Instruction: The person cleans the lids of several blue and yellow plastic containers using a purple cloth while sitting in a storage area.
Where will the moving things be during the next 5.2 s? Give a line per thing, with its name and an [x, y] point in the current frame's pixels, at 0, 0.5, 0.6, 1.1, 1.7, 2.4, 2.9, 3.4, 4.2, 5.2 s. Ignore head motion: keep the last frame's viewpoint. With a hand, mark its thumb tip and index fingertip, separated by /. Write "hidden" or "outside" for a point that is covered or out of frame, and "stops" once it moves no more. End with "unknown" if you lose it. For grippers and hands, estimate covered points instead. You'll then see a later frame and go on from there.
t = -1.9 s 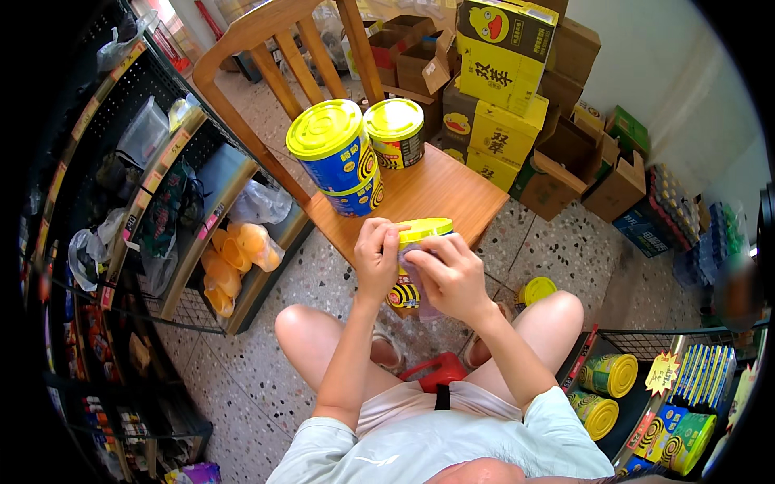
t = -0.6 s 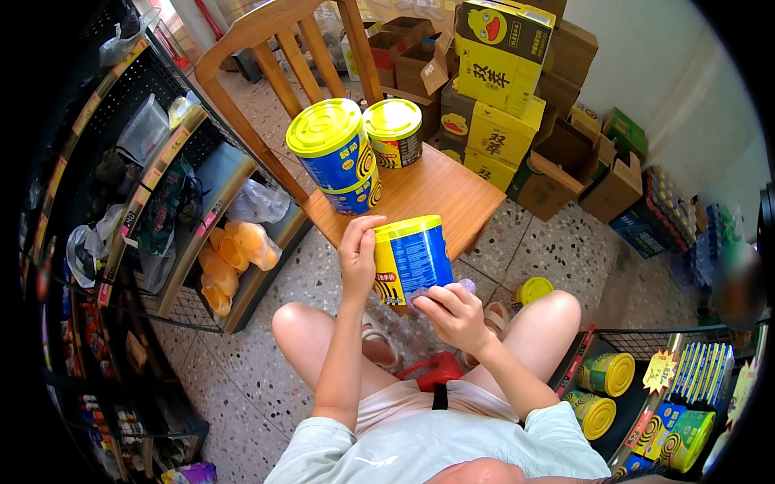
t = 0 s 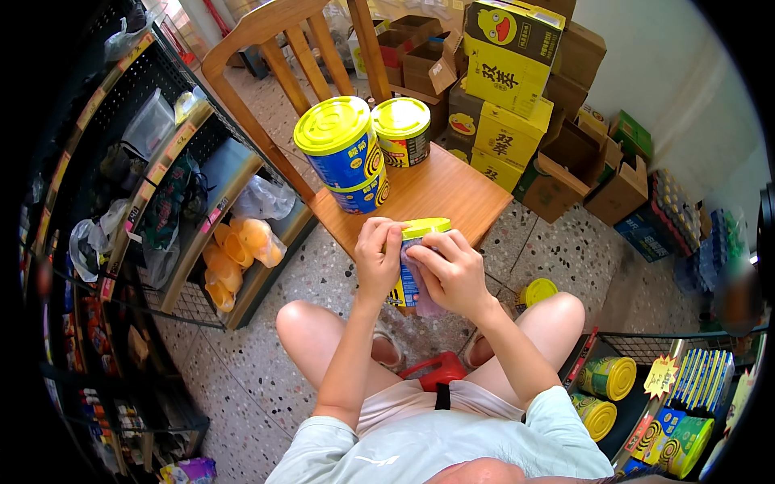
purple cloth: [423, 286] [444, 294] [446, 294] [449, 292] [427, 274] [445, 292] [451, 290] [444, 290] [424, 302] [450, 291]
left hand: [395, 224]/[400, 226] [392, 224]/[398, 225] [391, 223]/[397, 225] [380, 227]/[390, 231] [393, 225]/[402, 228] [388, 224]/[398, 227] [378, 225]/[392, 229] [390, 226]/[400, 223] [390, 225]/[396, 227] [373, 230]/[386, 234]
right hand: [420, 264]/[413, 252] [430, 313]/[421, 303] [436, 308]/[429, 299] [439, 306]/[434, 298] [427, 261]/[422, 251] [432, 311]/[425, 302] [442, 304]/[436, 298] [432, 308]/[424, 296] [425, 298]/[418, 286] [437, 309]/[429, 302]

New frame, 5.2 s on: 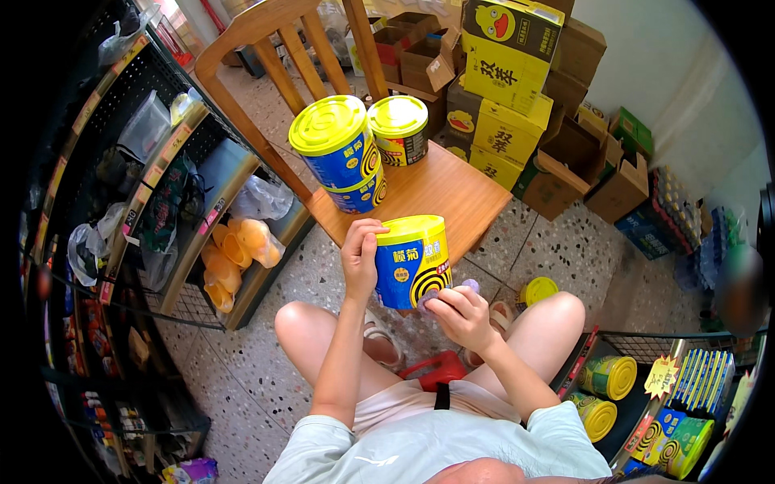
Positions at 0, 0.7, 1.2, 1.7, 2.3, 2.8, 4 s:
purple cloth: [449, 292] [418, 270] [434, 291] [445, 291] [442, 292] [421, 273] [456, 292]
left hand: [371, 231]/[384, 234] [383, 227]/[391, 229] [379, 225]/[387, 226] [366, 228]/[378, 232] [387, 226]/[391, 228] [392, 226]/[394, 228] [370, 231]/[383, 230]
right hand: [436, 310]/[428, 302] [414, 256]/[409, 245] [421, 310]/[412, 299] [438, 299]/[435, 292] [430, 312]/[423, 299] [423, 261]/[414, 250] [446, 305]/[440, 297]

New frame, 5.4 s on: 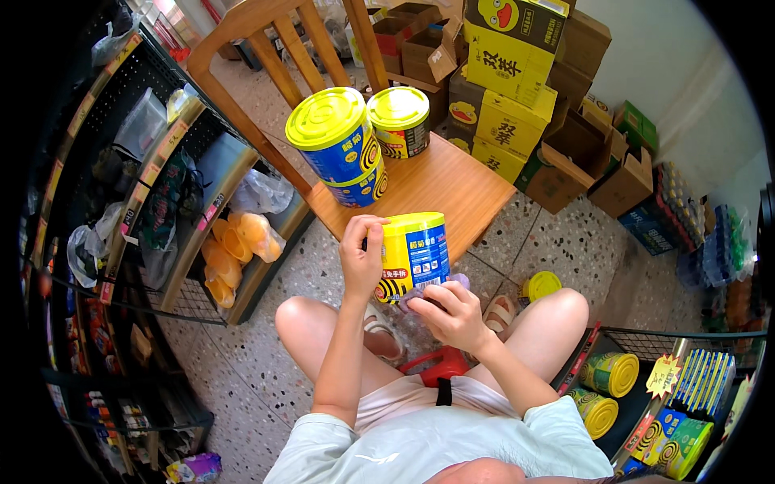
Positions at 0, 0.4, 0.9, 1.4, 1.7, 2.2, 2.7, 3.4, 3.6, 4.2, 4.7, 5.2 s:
blue and yellow tub with yellow lid: [411, 257] [404, 259] [408, 256] [402, 261] [401, 260] [401, 259] [396, 260] [393, 266] [395, 267] [379, 250] [425, 171] [428, 88]
purple cloth: [437, 288] [447, 290] [447, 289] [418, 275] [417, 295] [436, 308] [446, 298] [447, 222] [463, 226] stops
left hand: [377, 223]/[383, 226] [364, 225]/[376, 229] [372, 226]/[381, 218] [383, 228]/[383, 228] [379, 226]/[379, 228] [371, 225]/[372, 227] [359, 230]/[364, 232] [366, 244]/[370, 239] [369, 250]/[358, 228] [374, 285]/[343, 224] [428, 210]/[385, 147] [427, 92]/[383, 71]
right hand: [422, 311]/[414, 302] [441, 301]/[437, 293] [436, 304]/[430, 295] [418, 264]/[410, 253] [416, 283]/[408, 273] [437, 304]/[434, 296] [447, 275]/[443, 266] [443, 213]/[446, 195] [422, 265]/[431, 219] [406, 289]/[409, 219] [450, 211]/[452, 139] [444, 120]/[445, 73]

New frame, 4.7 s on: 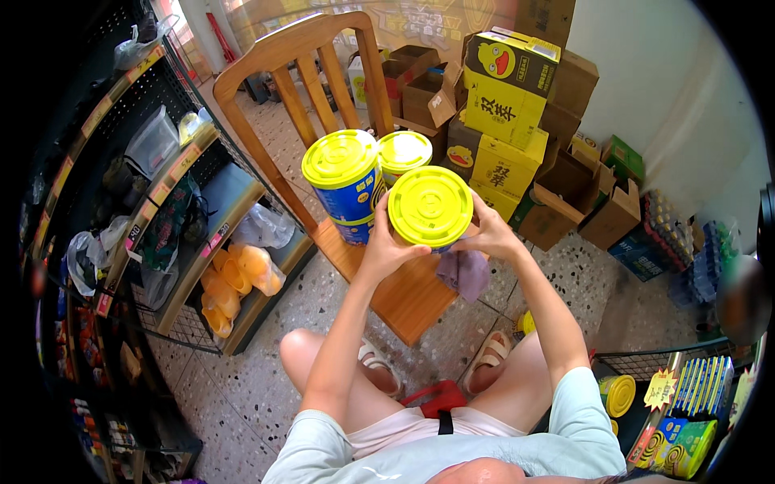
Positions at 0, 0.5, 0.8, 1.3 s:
blue and yellow tub with yellow lid: [430, 212] [433, 133] [412, 127] [404, 131]
left hand: [433, 249]/[393, 188] [434, 137]/[393, 115] [407, 124]/[372, 114] [398, 129]/[367, 123]
right hand: [453, 250]/[454, 183] [447, 164]/[448, 119] [426, 154]/[431, 111] [417, 156]/[426, 113]

